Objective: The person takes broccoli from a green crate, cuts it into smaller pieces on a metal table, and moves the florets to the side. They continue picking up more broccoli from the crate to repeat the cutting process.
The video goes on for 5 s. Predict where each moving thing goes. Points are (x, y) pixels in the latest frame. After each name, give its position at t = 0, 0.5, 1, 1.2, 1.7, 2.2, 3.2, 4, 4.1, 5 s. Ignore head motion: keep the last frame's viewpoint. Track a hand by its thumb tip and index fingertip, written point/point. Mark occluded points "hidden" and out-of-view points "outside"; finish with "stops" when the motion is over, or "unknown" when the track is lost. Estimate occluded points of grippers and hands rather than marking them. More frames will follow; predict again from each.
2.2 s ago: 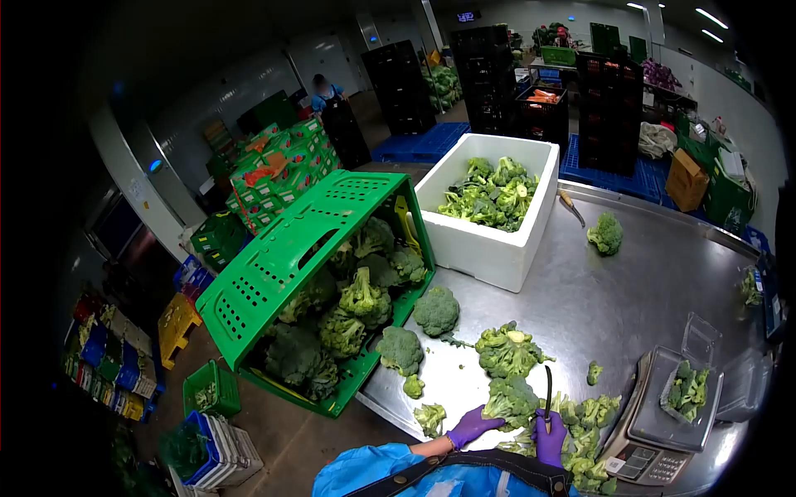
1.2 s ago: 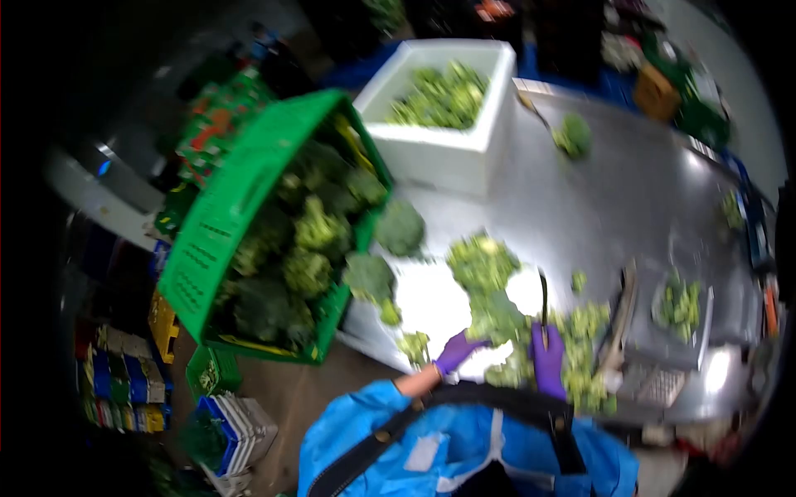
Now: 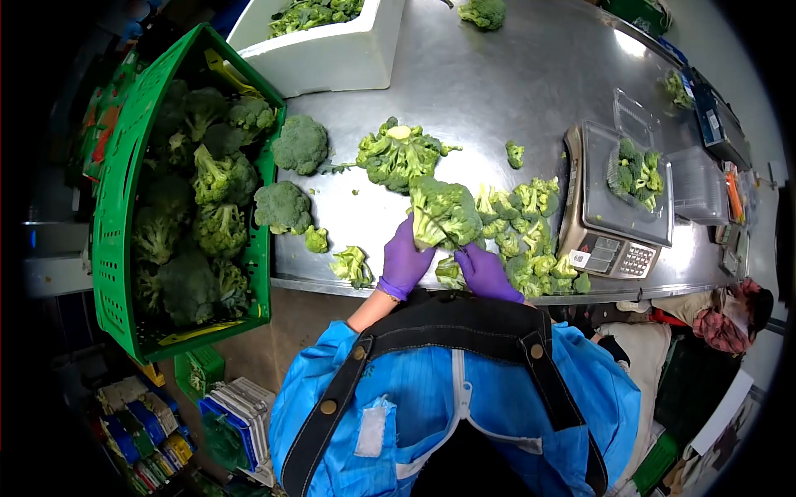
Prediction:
curved knife with wooden handle: (453, 246) (468, 257) (469, 252) (465, 252) (445, 249) (456, 248) (459, 248) (472, 253) (481, 258) (466, 245)
left hand: (432, 247)/(412, 215) (424, 254)/(405, 223) (429, 241)/(402, 227) (416, 236)/(425, 246) (433, 256)/(428, 235) (435, 251)/(426, 235) (437, 249)/(430, 238) (445, 253)/(434, 236) (446, 254)/(435, 235) (439, 249)/(426, 221)
right hand: (455, 254)/(464, 253) (466, 261)/(472, 258) (473, 256)/(478, 253) (467, 261)/(473, 258) (461, 267)/(470, 264) (472, 268)/(484, 267) (471, 261)/(482, 259) (483, 268)/(496, 268) (489, 270)/(500, 270) (479, 256)/(490, 256)

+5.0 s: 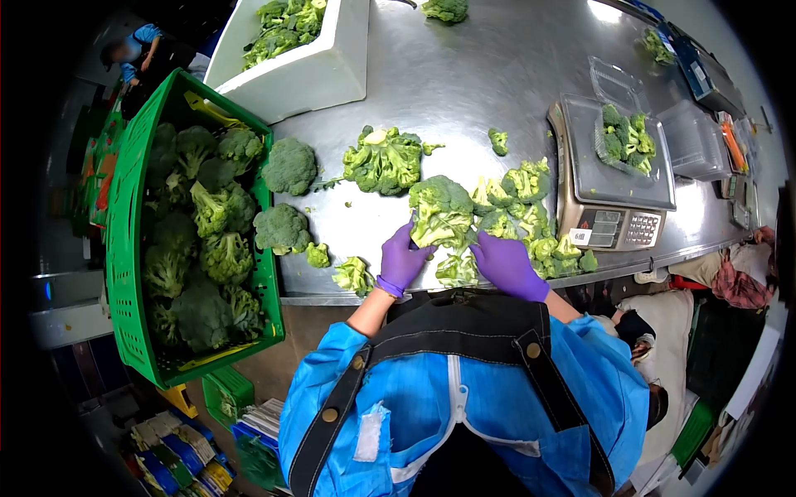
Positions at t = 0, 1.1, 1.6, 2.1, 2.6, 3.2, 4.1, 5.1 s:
curved knife with wooden handle: (458, 240) (458, 235) (438, 218) (472, 226) (453, 222) (439, 243) (430, 248) (419, 258)
broccoli head: (440, 211) (439, 210) (438, 207) (434, 217) (427, 210) (421, 218) (417, 230) (392, 249)
left hand: (433, 247)/(417, 222) (422, 246)/(416, 210) (423, 251)/(416, 210) (418, 265)/(422, 236) (423, 226)/(397, 216) (414, 244)/(401, 236) (418, 258)/(398, 253) (390, 265)/(396, 262)
right hand: (473, 249)/(484, 247) (470, 247)/(479, 244) (442, 229)/(452, 227) (483, 236)/(484, 228) (459, 236)/(465, 230) (446, 260)/(457, 252) (440, 259)/(449, 252) (433, 271)/(443, 263)

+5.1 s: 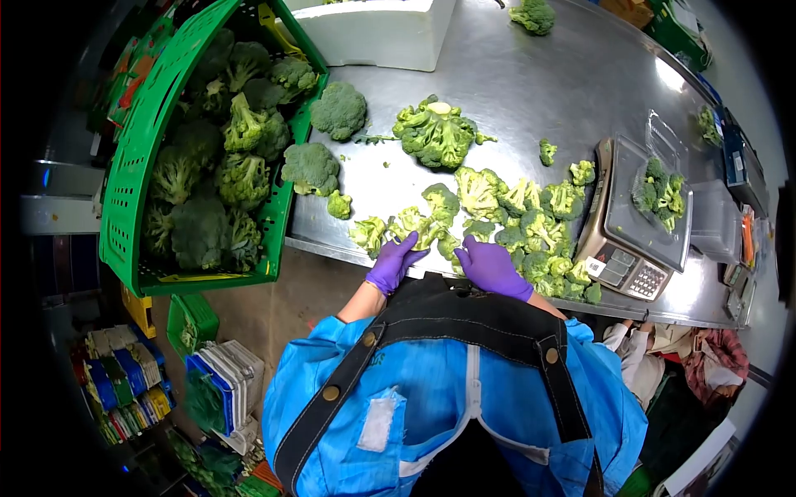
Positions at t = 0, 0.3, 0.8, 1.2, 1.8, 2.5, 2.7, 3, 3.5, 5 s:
curved knife with wooden handle: (448, 236) (475, 203) (464, 236) (474, 236) (460, 232) (476, 217) (469, 209) (458, 211) (457, 206) (490, 209)
broccoli head: (420, 220) (415, 213) (420, 206) (420, 216) (423, 225) (392, 236) (349, 269) (338, 314) hidden hidden
left hand: (415, 235)/(420, 234) (385, 226)/(417, 222) (394, 224)/(424, 226) (400, 230)/(411, 219) (421, 248)/(423, 230) (384, 253)/(385, 233) (338, 287)/(348, 267) (336, 320)/(346, 318) (332, 245)/(341, 244) (464, 240)/(480, 230)
right hand: (458, 252)/(468, 249) (477, 237)/(481, 234) (467, 244)/(474, 240) (485, 251)/(489, 247) (469, 248)/(477, 246) (481, 237)/(486, 235) (475, 237)/(476, 240) (465, 238)/(466, 244) (465, 233)/(465, 233) (483, 257)/(479, 222)

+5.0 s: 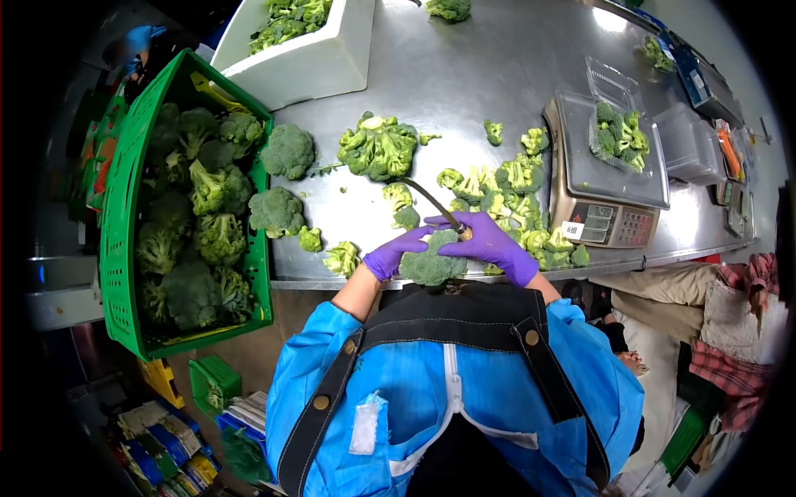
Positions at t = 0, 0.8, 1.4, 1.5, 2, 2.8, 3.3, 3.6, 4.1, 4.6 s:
curved knife with wooden handle: (438, 205) (467, 162) (469, 188) (508, 178) (463, 190) (416, 227) (407, 233) (398, 242) (389, 241) (395, 239)
small broccoli head: (433, 260) (420, 246) (438, 251) (434, 265) (428, 213) (412, 211) (402, 232) (390, 253) (376, 233) (379, 227)
left hand: (423, 242)/(441, 228) (399, 235)/(420, 222) (425, 243)/(438, 230) (420, 268)/(440, 244) (418, 233)/(410, 186) (405, 234)/(407, 200) (396, 242)/(401, 226) (378, 263)/(391, 247) (379, 255)/(377, 218) (386, 251)/(375, 206)
right hand: (442, 253)/(432, 220) (460, 192)/(465, 179) (448, 220)/(446, 209) (483, 186)/(483, 193) (443, 227)/(440, 205) (430, 245)/(440, 242) (441, 237)/(437, 230) (426, 240)/(424, 236) (417, 249)/(409, 242) (420, 252)/(418, 246)

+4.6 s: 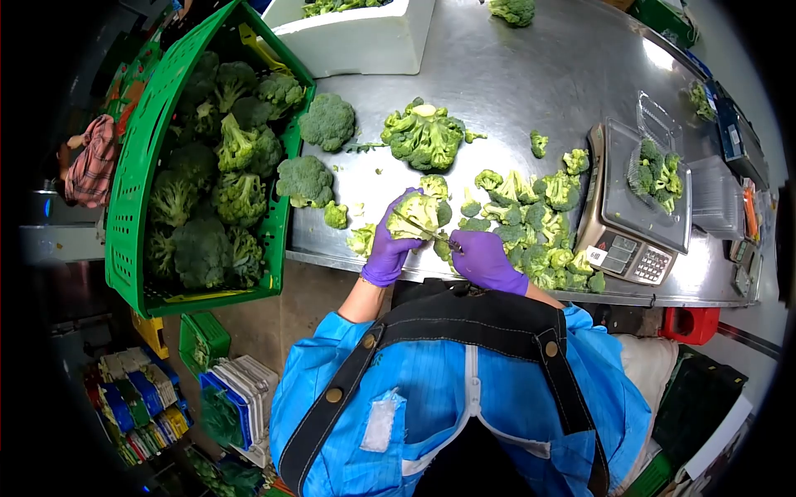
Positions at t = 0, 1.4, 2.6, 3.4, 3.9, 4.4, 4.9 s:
curved knife with wooden handle: (430, 232) (468, 198) (452, 240) (444, 247) (451, 245) (500, 212) (514, 208)
small broccoli head: (418, 217) (434, 222) (437, 222) (436, 231) (444, 231) (469, 221) hidden
left hand: (421, 243)/(417, 195) (412, 240)/(435, 210) (427, 227)/(447, 208) (430, 258)/(443, 214) (437, 263)/(454, 222) (462, 243)/(456, 201) (437, 136)/(384, 124)
right hand: (454, 250)/(452, 244) (456, 228)/(461, 213) (464, 250)/(456, 235) (465, 257)/(466, 251) (467, 256)/(469, 249) (489, 242)/(480, 243) (498, 233)/(491, 228)

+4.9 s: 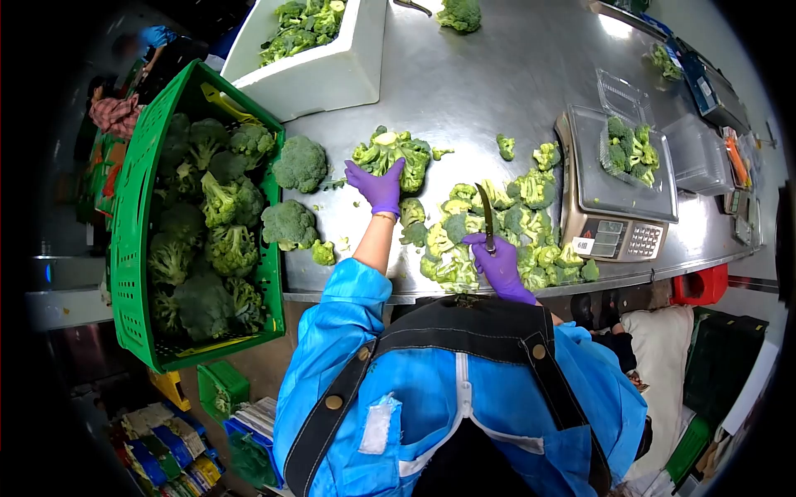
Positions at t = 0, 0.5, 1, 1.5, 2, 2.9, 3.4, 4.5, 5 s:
curved knife with wooden handle: (488, 217) (453, 216) (414, 213) (413, 211) (414, 208) (412, 243) (394, 235) (394, 234) (410, 241)
large broccoli head with pale stalk: (392, 159) (352, 191) (335, 197) (339, 199) (352, 203) (363, 216) stops
left hand: (402, 161)/(351, 159) (334, 213)/(346, 206) (337, 210)/(325, 205) (324, 205)/(336, 202) (347, 217)/(366, 217) (359, 233)/(367, 234) (362, 233)/(357, 231) (367, 237)/(359, 233) (362, 232)/(352, 229)
right hand: (476, 245)/(469, 241) (452, 248)/(449, 243) (421, 243)/(428, 240) (430, 244)/(429, 232) (429, 243)/(427, 231) (425, 257)/(429, 251) (413, 245)/(419, 238) (416, 251)/(423, 245) (429, 251)/(435, 244)

